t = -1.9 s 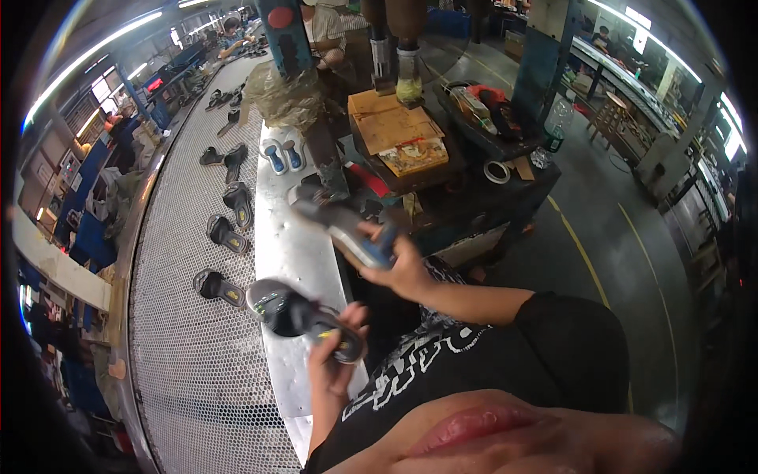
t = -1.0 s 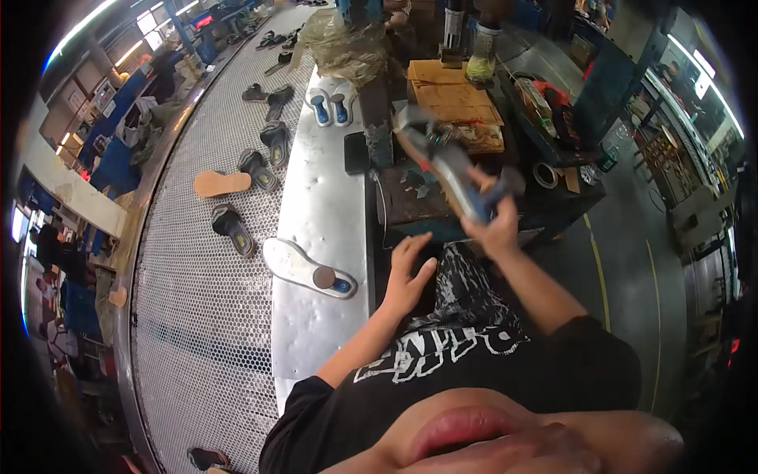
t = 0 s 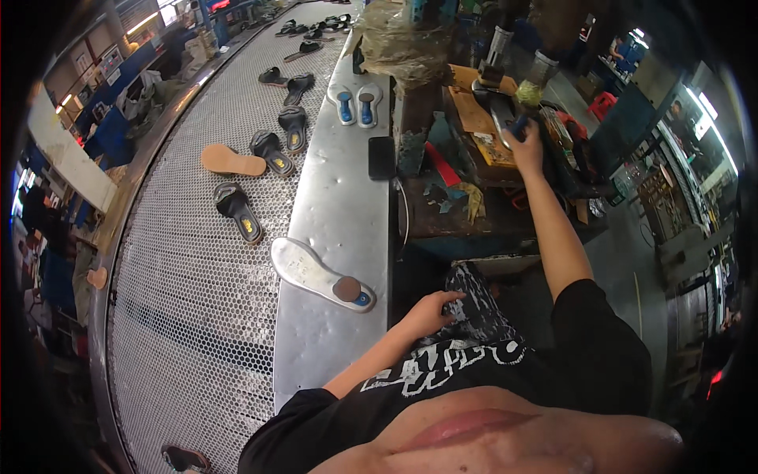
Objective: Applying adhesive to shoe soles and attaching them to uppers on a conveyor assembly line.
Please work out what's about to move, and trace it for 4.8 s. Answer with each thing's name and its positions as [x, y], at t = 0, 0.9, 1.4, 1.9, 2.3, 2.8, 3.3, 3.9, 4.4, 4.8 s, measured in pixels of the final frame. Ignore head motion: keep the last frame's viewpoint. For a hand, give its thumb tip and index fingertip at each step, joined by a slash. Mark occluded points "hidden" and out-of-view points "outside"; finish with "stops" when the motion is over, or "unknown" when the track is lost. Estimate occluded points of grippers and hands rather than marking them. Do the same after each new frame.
silver shoe last with blue heel post: [502, 116] [476, 130] [493, 123] [489, 115] [485, 116] [488, 107] stops
left hand: [450, 318]/[463, 295] [436, 319]/[448, 287] [430, 320]/[445, 290] [432, 312]/[443, 284] [424, 299]/[429, 278] [413, 306]/[423, 287] [395, 296]/[404, 291] [398, 303]/[406, 301] [401, 306]/[409, 303] [403, 308]/[410, 304]
right hand: [500, 132]/[522, 118] [484, 139]/[507, 128] [475, 148]/[505, 131] [469, 145]/[499, 128] stops

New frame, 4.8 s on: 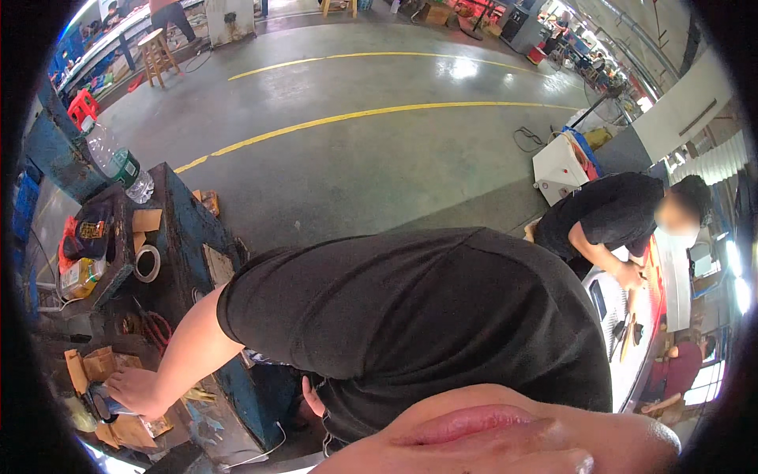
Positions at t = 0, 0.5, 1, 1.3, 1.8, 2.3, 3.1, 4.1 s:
silver shoe last with blue heel post: [104, 402] [105, 402] [104, 402] [105, 401] [105, 403] [108, 399] [115, 400] [120, 415]
black slide sandal with tan sole: [95, 399] [96, 400] [94, 399] [96, 399] [95, 401] [97, 403] [102, 409] [109, 424]
left hand: [315, 384]/[307, 375] [314, 383]/[305, 374] [312, 383]/[303, 375] [313, 384]/[303, 375] [315, 388]/[302, 382] [294, 386]/[278, 377] [295, 387]/[281, 380] [299, 382]/[283, 376]

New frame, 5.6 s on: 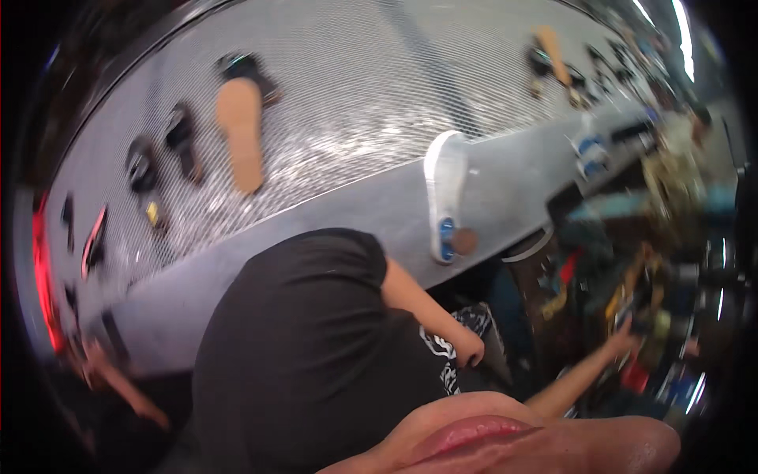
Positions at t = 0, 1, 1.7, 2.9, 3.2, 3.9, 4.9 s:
silver shoe last with blue heel post: [624, 325] [626, 310] [624, 308] [578, 441] [616, 336] [625, 292] [630, 285]
black slide sandal with tan sole: hidden [618, 244] [619, 242] [457, 66] stops
black slide sandal with tan sole: [246, 73] hidden [393, 54] [535, 265] [628, 322] [640, 280] [637, 273]
left hand: [461, 367]/[473, 366] [387, 74]/[392, 52] [394, 90]/[396, 50] [496, 304]/[503, 287] [471, 340]/[485, 323] [432, 354]/[464, 344] [419, 204]/[407, 147]
right hand: [630, 318]/[637, 323] [600, 289]/[616, 306] [597, 286]/[613, 299] [472, 350]/[512, 339] [576, 320]/[599, 327] [600, 288]/[619, 304] [610, 289]/[630, 299]

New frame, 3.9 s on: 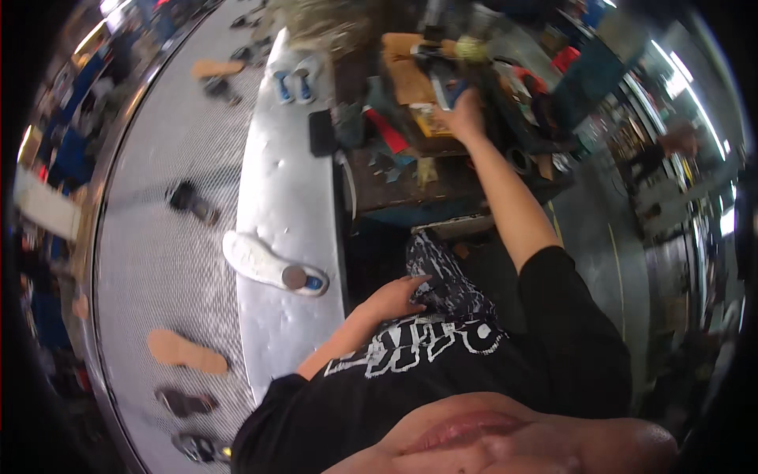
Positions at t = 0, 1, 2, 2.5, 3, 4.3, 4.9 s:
silver shoe last with blue heel post: [444, 83] [443, 74] [292, 216] [297, 245] stops
silver shoe last with blue heel post: [274, 264] [274, 264] [274, 264] [288, 314] [347, 277] [459, 79] [457, 91]
black slide sandal with tan sole: [435, 64] [432, 63] [269, 206] [269, 237] stops
black slide sandal with tan sole: [187, 353] [187, 353] [252, 365] [223, 329] [318, 257] [446, 64] [443, 71]
left hand: [423, 305]/[428, 271] [264, 290]/[218, 288] [279, 372]/[260, 340] [224, 331]/[235, 315] [347, 284]/[341, 262] [441, 323]/[448, 305] [423, 322]/[439, 300]
right hand: [434, 108]/[463, 88] [439, 97]/[462, 73] [316, 251]/[320, 213] [317, 329]/[309, 308] [387, 331]/[394, 295] [460, 100]/[481, 77] [532, 95]/[519, 83]

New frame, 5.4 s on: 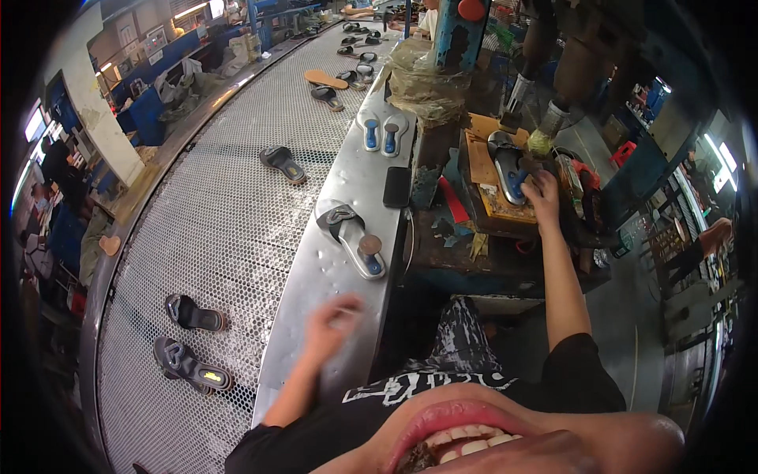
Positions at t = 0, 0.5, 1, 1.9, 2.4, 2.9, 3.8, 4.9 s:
silver shoe last with blue heel post: [509, 171] [505, 165] [506, 165] [506, 161] [511, 171] [509, 162] [383, 271] [525, 184]
black slide sandal with tan sole: [503, 152] [499, 149] [501, 149] [500, 145] [507, 153] [504, 146] [364, 238] [246, 194]
black slide sandal with tan sole: [195, 314] [195, 314] [235, 267] [244, 251] [244, 256] [662, 308] [353, 316] [521, 163]
left hand: [352, 321]/[355, 302] [235, 297]/[218, 281] [253, 298]/[240, 276] [249, 281]/[237, 264] [254, 287]/[234, 268] [587, 322]/[632, 258] [372, 346]/[384, 323] [457, 348]/[462, 324]
right hand: [532, 179]/[537, 172] [495, 189]/[524, 175] [494, 189]/[522, 176] [495, 189]/[522, 171] [502, 194]/[526, 178] [492, 181]/[516, 164] [396, 322]/[413, 290] [515, 217]/[532, 188]

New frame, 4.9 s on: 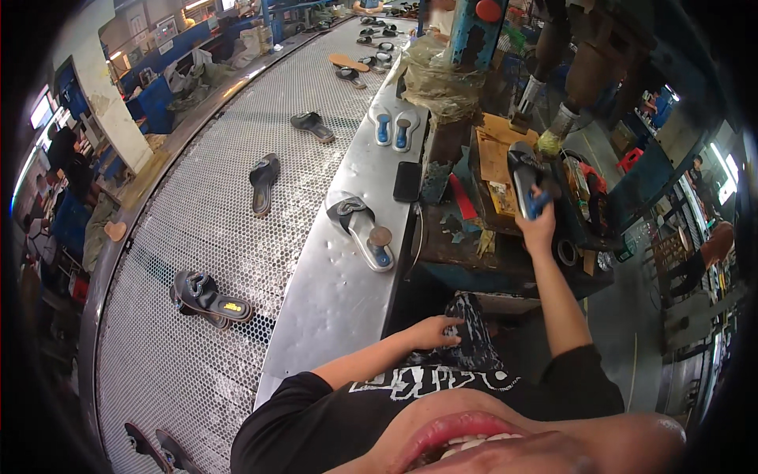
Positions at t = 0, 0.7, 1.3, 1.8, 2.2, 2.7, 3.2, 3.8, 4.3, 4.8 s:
silver shoe last with blue heel post: [527, 185] [517, 161] [524, 161] [522, 166] [518, 172] [517, 172] [446, 258] [394, 317] [532, 221] [522, 177]
black slide sandal with tan sole: [523, 166] [514, 145] [520, 145] [516, 146] [513, 152] [511, 152] [436, 216] [283, 218] stops
black slide sandal with tan sole: [211, 297] [211, 297] [211, 297] [211, 297] [211, 299] [220, 281] [328, 343] [367, 284] [535, 197] [520, 161]
black slide sandal with tan sole: [204, 313] [204, 313] [204, 313] [204, 313] [204, 313] [204, 313] [204, 313] [204, 313] [204, 313] [202, 283]
left hand: [456, 336]/[462, 315] [454, 346]/[469, 328] [454, 357]/[471, 337] [276, 291]/[242, 269] [222, 306]/[193, 297] [229, 304]/[210, 297] [365, 359]/[356, 314] [357, 291]/[374, 283] [368, 307]/[366, 288] [217, 301]/[193, 295]
right hand: [516, 216]/[533, 189] [512, 192]/[528, 171] [528, 177]/[544, 161] [514, 189]/[537, 173] [506, 192]/[531, 173] [505, 192]/[528, 174] [441, 293]/[464, 258] [423, 374]/[437, 351] [512, 253]/[537, 224] [505, 202]/[529, 180]

